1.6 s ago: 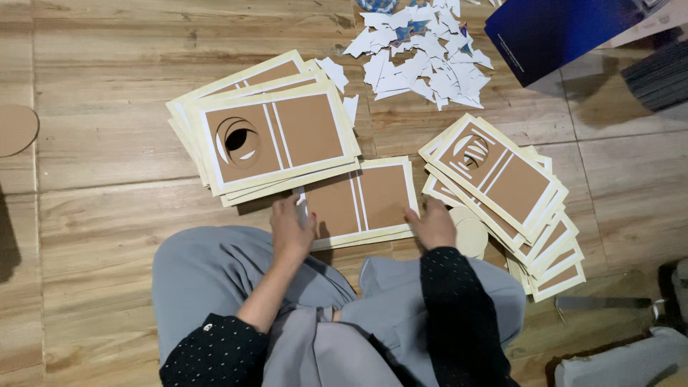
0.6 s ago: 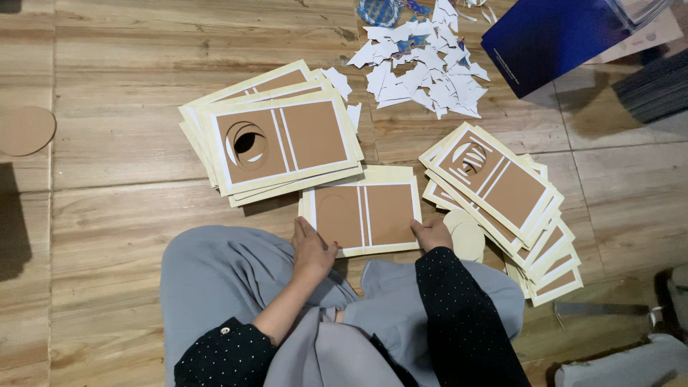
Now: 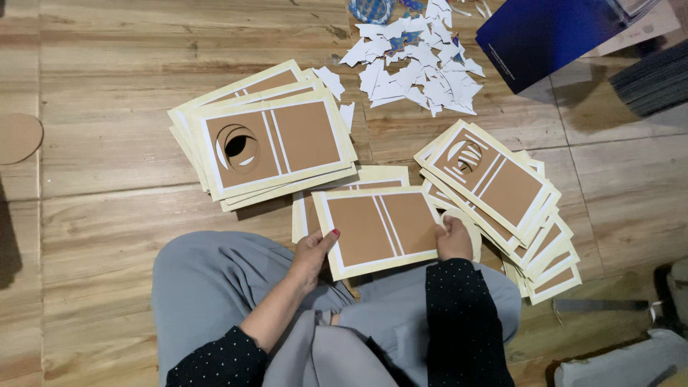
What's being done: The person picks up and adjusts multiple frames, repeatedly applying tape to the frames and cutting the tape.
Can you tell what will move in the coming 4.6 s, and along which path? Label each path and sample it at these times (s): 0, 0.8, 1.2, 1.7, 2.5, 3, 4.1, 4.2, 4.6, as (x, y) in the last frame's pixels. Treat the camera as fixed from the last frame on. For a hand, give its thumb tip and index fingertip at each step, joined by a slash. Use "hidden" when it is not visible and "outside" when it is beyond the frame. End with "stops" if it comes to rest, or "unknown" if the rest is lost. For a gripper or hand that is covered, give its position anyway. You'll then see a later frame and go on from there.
brown card with cream border: (381, 228) (356, 222) (301, 160) (278, 137) (267, 129) (267, 129) hidden hidden hidden
brown card with cream border: (350, 183) (350, 183) (350, 183) (355, 194) (359, 218) (354, 212) (284, 141) (274, 142) (277, 143)
oval cardboard cutout: hidden (387, 204) (449, 234) (478, 231) (478, 231) (478, 231) hidden hidden hidden
left hand: (339, 228)/(342, 229) (317, 231)/(312, 213) (253, 168)/(243, 157) (302, 153)/(309, 132) (305, 225)/(292, 204) (311, 213)/(315, 216) (218, 145)/(195, 129) (217, 156)/(180, 132) (308, 233)/(292, 214)
right hand: (438, 227)/(447, 220) (391, 217)/(387, 222) (451, 218)/(474, 206) (411, 227)/(415, 214) (412, 216)/(418, 213) (341, 239)/(352, 206) (405, 223)/(418, 209) (401, 225)/(412, 209) (400, 220)/(410, 215)

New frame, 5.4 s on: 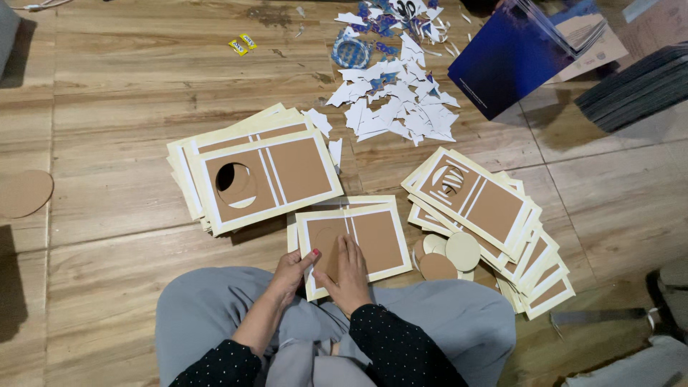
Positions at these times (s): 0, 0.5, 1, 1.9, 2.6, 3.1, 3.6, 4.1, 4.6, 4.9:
brown card with cream border: (353, 244) (346, 251) (276, 181) (279, 183) (279, 183) (279, 183) hidden hidden hidden hidden
brown card with cream border: hidden (343, 218) (343, 218) (352, 237) (353, 257) (351, 261) (273, 174) (268, 172) stops
brown card with cream border: hidden hidden hidden hidden (338, 224) (338, 224) (338, 224) (345, 235) (343, 253) (349, 256)
oval cardboard cutout: hidden (408, 220) (412, 254) (429, 252) (429, 252) (429, 252) hidden hidden hidden hidden
oval cardboard cutout: hidden hidden hidden hidden hidden (390, 245) (448, 262) stops
left hand: (318, 248)/(321, 249) (304, 244)/(308, 242) (220, 180)/(183, 160) (301, 245)/(293, 241) (326, 253)/(324, 262) (312, 251)/(313, 245) (212, 174)/(173, 156) (299, 251)/(286, 239) (315, 252)/(313, 257) (314, 252)/(315, 262)
right hand: (315, 269)/(339, 238) (400, 230)/(403, 234) (406, 241)/(413, 233) (397, 242)/(408, 240) (321, 285)/(344, 246) (394, 240)/(396, 255) (409, 243)/(418, 236) (394, 234)/(404, 229) (392, 246)/(412, 224) (314, 278)/(334, 246)

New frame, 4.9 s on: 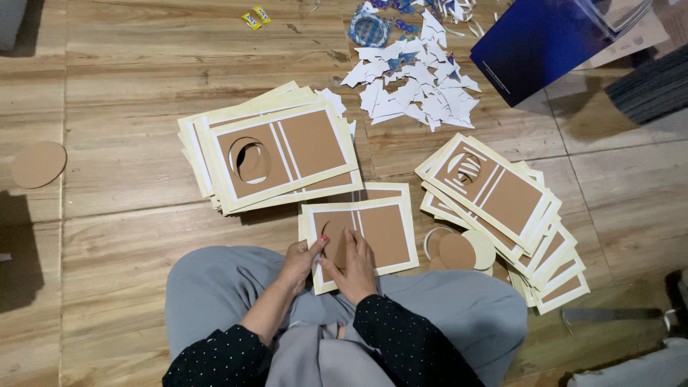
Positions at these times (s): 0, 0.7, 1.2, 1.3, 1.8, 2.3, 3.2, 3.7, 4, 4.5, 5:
brown card with cream border: (361, 241) (371, 218) (282, 159) (282, 159) (282, 159) (282, 159) hidden hidden hidden hidden hidden
brown card with cream border: (371, 192) (362, 209) (356, 219) (356, 218) (361, 235) (364, 245) (267, 142) (272, 155) (297, 193) (344, 218) (364, 233)
left hand: (324, 235)/(326, 245) (320, 205)/(320, 198) (315, 233)/(296, 221) (312, 229)/(286, 214) (319, 234)/(321, 235) (330, 249)/(335, 242) (219, 146)/(196, 137) (222, 169)/(186, 157) (251, 208)/(216, 201) (292, 229)/(287, 208) (308, 247)/(300, 206)
right hand: (324, 261)/(346, 230) (449, 241)/(472, 223) (374, 236)/(397, 213) (387, 228)/(412, 216) (338, 253)/(351, 226) (401, 237)/(404, 221) (368, 184)/(379, 172) (321, 146)/(346, 143) (340, 190)/(351, 186) (391, 211)/(415, 191) (413, 242)/(432, 204)

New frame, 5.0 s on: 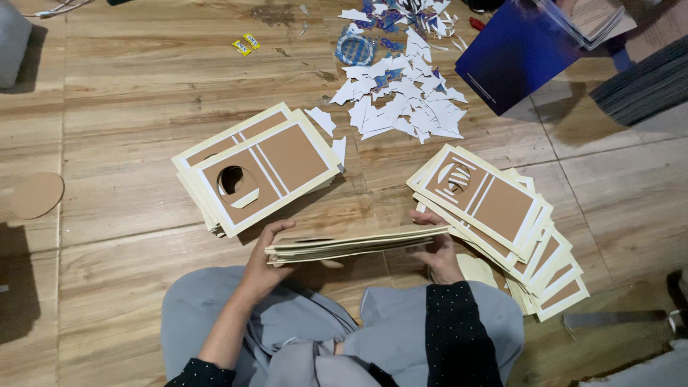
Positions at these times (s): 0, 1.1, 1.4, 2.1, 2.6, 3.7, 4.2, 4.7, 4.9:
bunch of brown cards with oval holes: (267, 172) (267, 172) (266, 172) (351, 245) (345, 247) hidden hidden hidden hidden
stack of brown cards with oval holes: hidden hidden hidden (250, 164) (255, 169) (346, 249) stops
left hand: (301, 264)/(292, 224) (286, 235)/(278, 216) (257, 203)/(250, 183) (331, 261)/(315, 228) (259, 223)/(248, 198) (299, 250)/(276, 241) (267, 216)/(246, 209) (216, 200)/(190, 196) (228, 187)/(176, 177)
right hand: (405, 254)/(423, 216) (383, 245)/(403, 222) (383, 247)/(395, 222) (400, 247)/(410, 234) (398, 247)/(406, 232) (397, 235)/(408, 215) (372, 249)/(408, 224) (362, 239)/(402, 218) (360, 239)/(402, 219)

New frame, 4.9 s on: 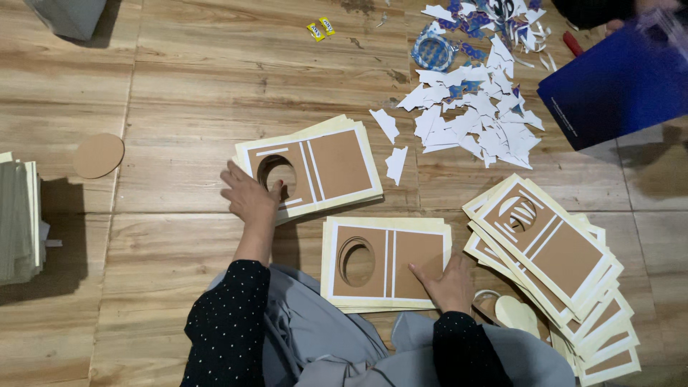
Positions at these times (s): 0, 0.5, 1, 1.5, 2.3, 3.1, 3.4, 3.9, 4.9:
stack of brown cards with oval holes: (387, 264) (387, 264) (387, 264) (387, 264) (387, 264) (377, 257) (395, 263) (395, 251) (383, 251)
stack of brown cards with extra tape strips: (308, 171) (306, 171) (303, 153) (301, 146) stops
left hand: (280, 184)/(231, 166) (307, 217)/(294, 170) (308, 198)/(298, 154) (293, 195)/(298, 155) (287, 185)/(304, 154) (335, 258)/(311, 243) (347, 259)/(338, 244) (341, 262)/(333, 229) (336, 269)/(318, 241)
right hand: (409, 266)/(454, 250) (424, 261)/(454, 248) (423, 263)/(454, 247) (424, 265)/(453, 247) (416, 322)/(445, 258) (422, 263)/(439, 264) (433, 264)/(456, 250) (423, 278)/(438, 257) (418, 271)/(449, 244)

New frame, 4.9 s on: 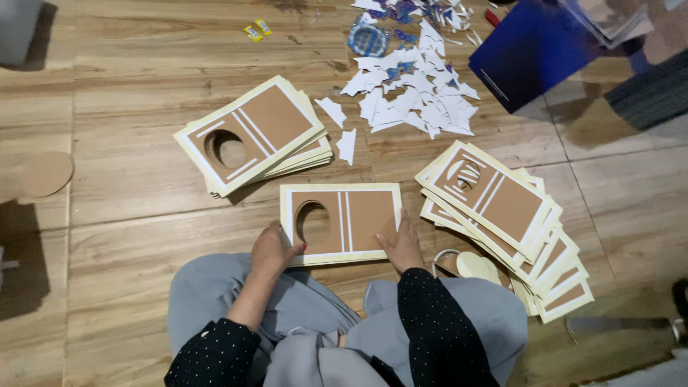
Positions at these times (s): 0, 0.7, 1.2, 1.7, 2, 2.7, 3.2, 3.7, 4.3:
folded cream card with gold ornament and brown inside: hidden outside outside outside (328, 223) (343, 240) (329, 241) (348, 248) (345, 249)
left hand: (302, 247)/(282, 225) outside outside outside (277, 242)/(277, 231) (356, 272)/(326, 232) (304, 251)/(303, 238) (312, 240)/(312, 248) (299, 238)/(304, 235)
right hand: (378, 236)/(404, 208) (379, 234)/(398, 206) (377, 236)/(401, 210) (380, 236)/(397, 213) (389, 233)/(367, 222) (353, 261)/(351, 244) (362, 254)/(355, 238) (313, 283)/(324, 241) (387, 235)/(400, 223)

